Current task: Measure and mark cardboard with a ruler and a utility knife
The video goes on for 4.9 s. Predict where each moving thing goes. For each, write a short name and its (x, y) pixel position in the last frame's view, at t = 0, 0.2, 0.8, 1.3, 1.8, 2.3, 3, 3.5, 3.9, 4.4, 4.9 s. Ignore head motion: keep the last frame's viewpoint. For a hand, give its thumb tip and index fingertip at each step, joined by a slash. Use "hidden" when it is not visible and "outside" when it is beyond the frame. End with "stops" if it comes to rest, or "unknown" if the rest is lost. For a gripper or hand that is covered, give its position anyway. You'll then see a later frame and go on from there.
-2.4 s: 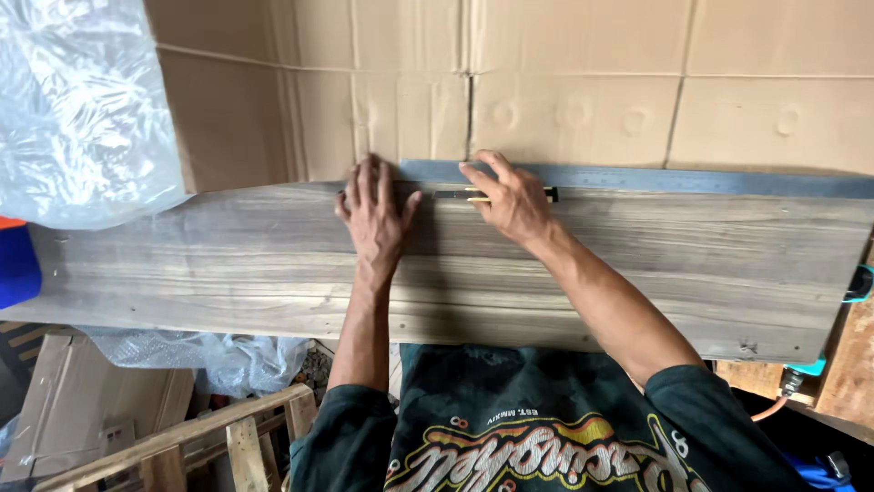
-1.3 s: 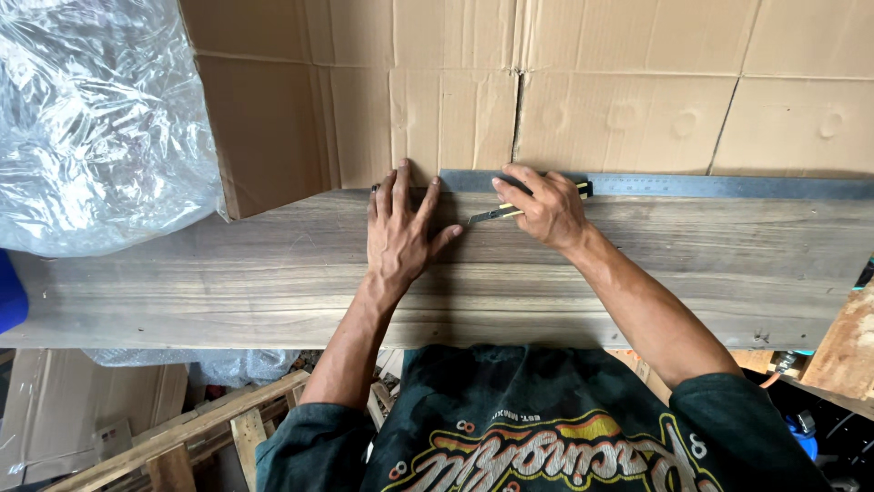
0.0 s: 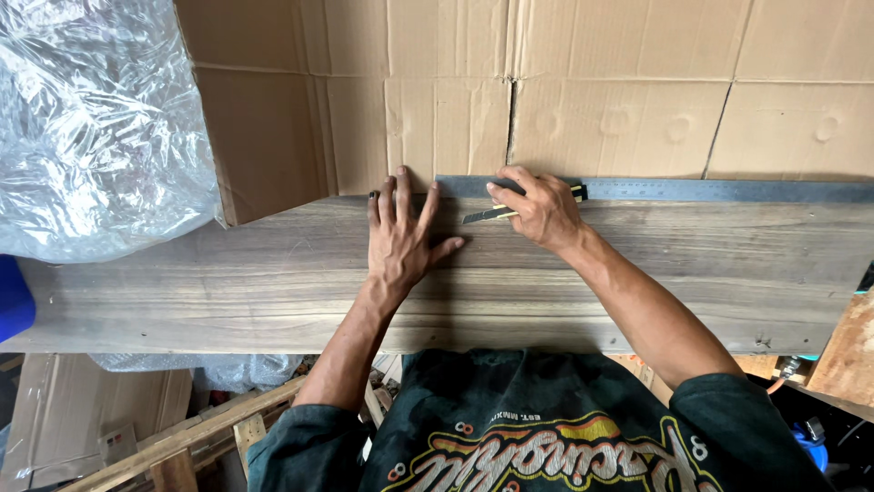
yellow and black utility knife: (524, 205) (525, 206) (510, 178) stops
long steel ruler: (653, 190) (653, 190) (649, 191) (650, 191) (649, 190) (648, 192) (649, 190) (651, 191) (652, 193) (676, 188) (689, 191)
left hand: (463, 244)/(436, 186) (464, 246)/(440, 185) (461, 254)/(438, 185) (462, 254)/(439, 185) (460, 254)/(439, 186) (461, 253)/(438, 186) (460, 252)/(438, 186) (465, 247)/(439, 186) (486, 266)/(449, 195) (506, 276)/(464, 199) (506, 281)/(472, 193)
right hand: (499, 203)/(493, 193) (498, 202)/(493, 193) (483, 183)/(477, 173) (483, 180)/(477, 171) (485, 180)/(478, 172) (484, 180)/(479, 171) (486, 182)/(478, 174) (493, 182)/(477, 169) (493, 180)/(477, 168) (492, 181)/(479, 171) (487, 182)/(482, 176)

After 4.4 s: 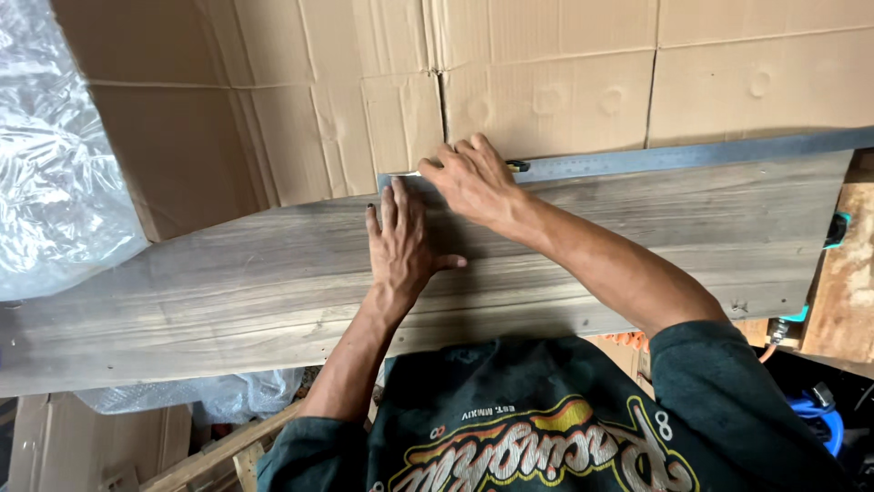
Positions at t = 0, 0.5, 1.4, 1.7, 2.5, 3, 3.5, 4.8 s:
yellow and black utility knife: (462, 171) (457, 172) (723, 170) (719, 175) (714, 170) (717, 170) (719, 168) (477, 180)
long steel ruler: (617, 161) (631, 162) (697, 156) (724, 153) (726, 152) (727, 150) (729, 148) (616, 162)
left hand: (466, 269)/(415, 197) (467, 274)/(422, 191) (542, 192)/(502, 154) (657, 178)/(662, 159) (663, 164)/(660, 158) (660, 163)/(657, 159) (658, 165)/(655, 159) (447, 214)/(400, 183)
right hand: (441, 177)/(428, 169) (436, 178)/(430, 172) (685, 170)/(706, 145) (699, 167)/(698, 153) (706, 168)/(690, 158) (700, 161)/(691, 155) (703, 162)/(694, 156) (458, 192)/(448, 170)

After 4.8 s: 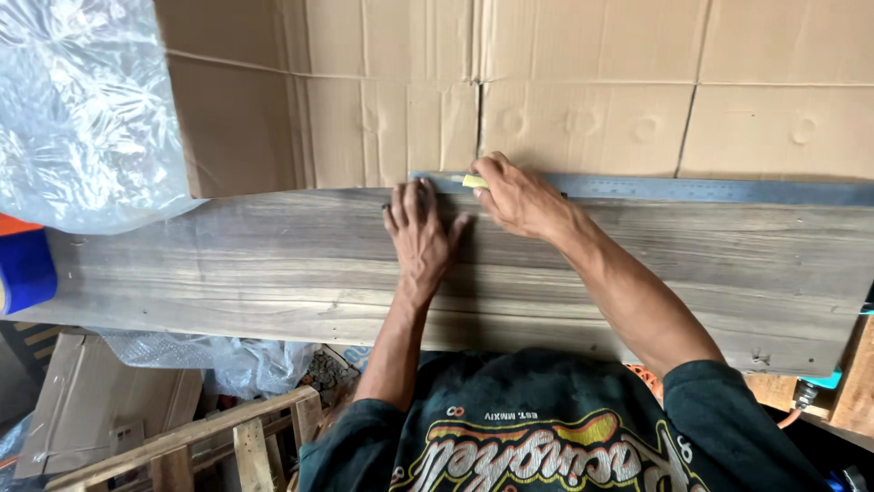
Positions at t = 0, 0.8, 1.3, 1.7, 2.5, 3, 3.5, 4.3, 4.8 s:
yellow and black utility knife: (500, 187) (475, 177) (481, 174) (499, 176) (528, 175) (535, 176) (543, 175) (561, 177) (589, 181)
long steel ruler: (639, 187) (626, 188) (629, 189) (629, 189) (635, 187) (638, 189) (650, 188) (675, 191) (688, 192)
left hand: (468, 217)/(427, 182) (477, 233)/(438, 188) (482, 242)/(436, 185) (483, 248)/(436, 186) (487, 261)/(447, 184) (491, 258)/(451, 188) (517, 268)/(485, 189) (542, 266)/(490, 186) (549, 279)/(507, 184)
right hand: (480, 196)/(474, 175) (455, 180)/(455, 179) (461, 178)/(455, 179) (476, 179)/(477, 182) (501, 181)/(501, 184) (511, 179)/(512, 182) (518, 178)/(517, 180) (540, 183)/(535, 184) (568, 186)/(561, 186)

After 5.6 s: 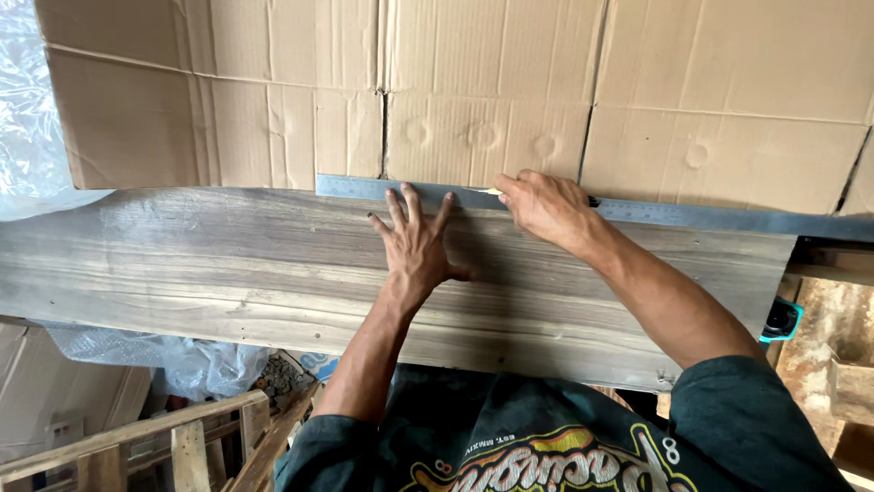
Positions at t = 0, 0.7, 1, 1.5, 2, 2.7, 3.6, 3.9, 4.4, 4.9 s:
yellow and black utility knife: (527, 195) (541, 196) (549, 196) (572, 198) (588, 199) (616, 201) (650, 204) (658, 203) (694, 203) (676, 207)
long steel ruler: (598, 209) (601, 208) (602, 209) (615, 208) (624, 208) (626, 207) (625, 209) (626, 207) (633, 206) (648, 207)
left hand: (478, 284)/(449, 197) (499, 280)/(474, 201) (516, 282)/(481, 202) (525, 284)/(507, 205) (544, 299)/(529, 205) (550, 296)/(536, 200) (542, 286)/(535, 202) (541, 285)/(534, 202) (554, 276)/(540, 208) (569, 290)/(574, 204)
right hand: (506, 200)/(504, 198) (519, 197)/(518, 197) (528, 199)/(525, 198) (547, 201)/(544, 199) (563, 203)/(560, 200) (591, 205)/(587, 205) (622, 208)/(620, 207) (628, 208)/(625, 207) (675, 200)/(668, 193) (646, 205)/(634, 203)

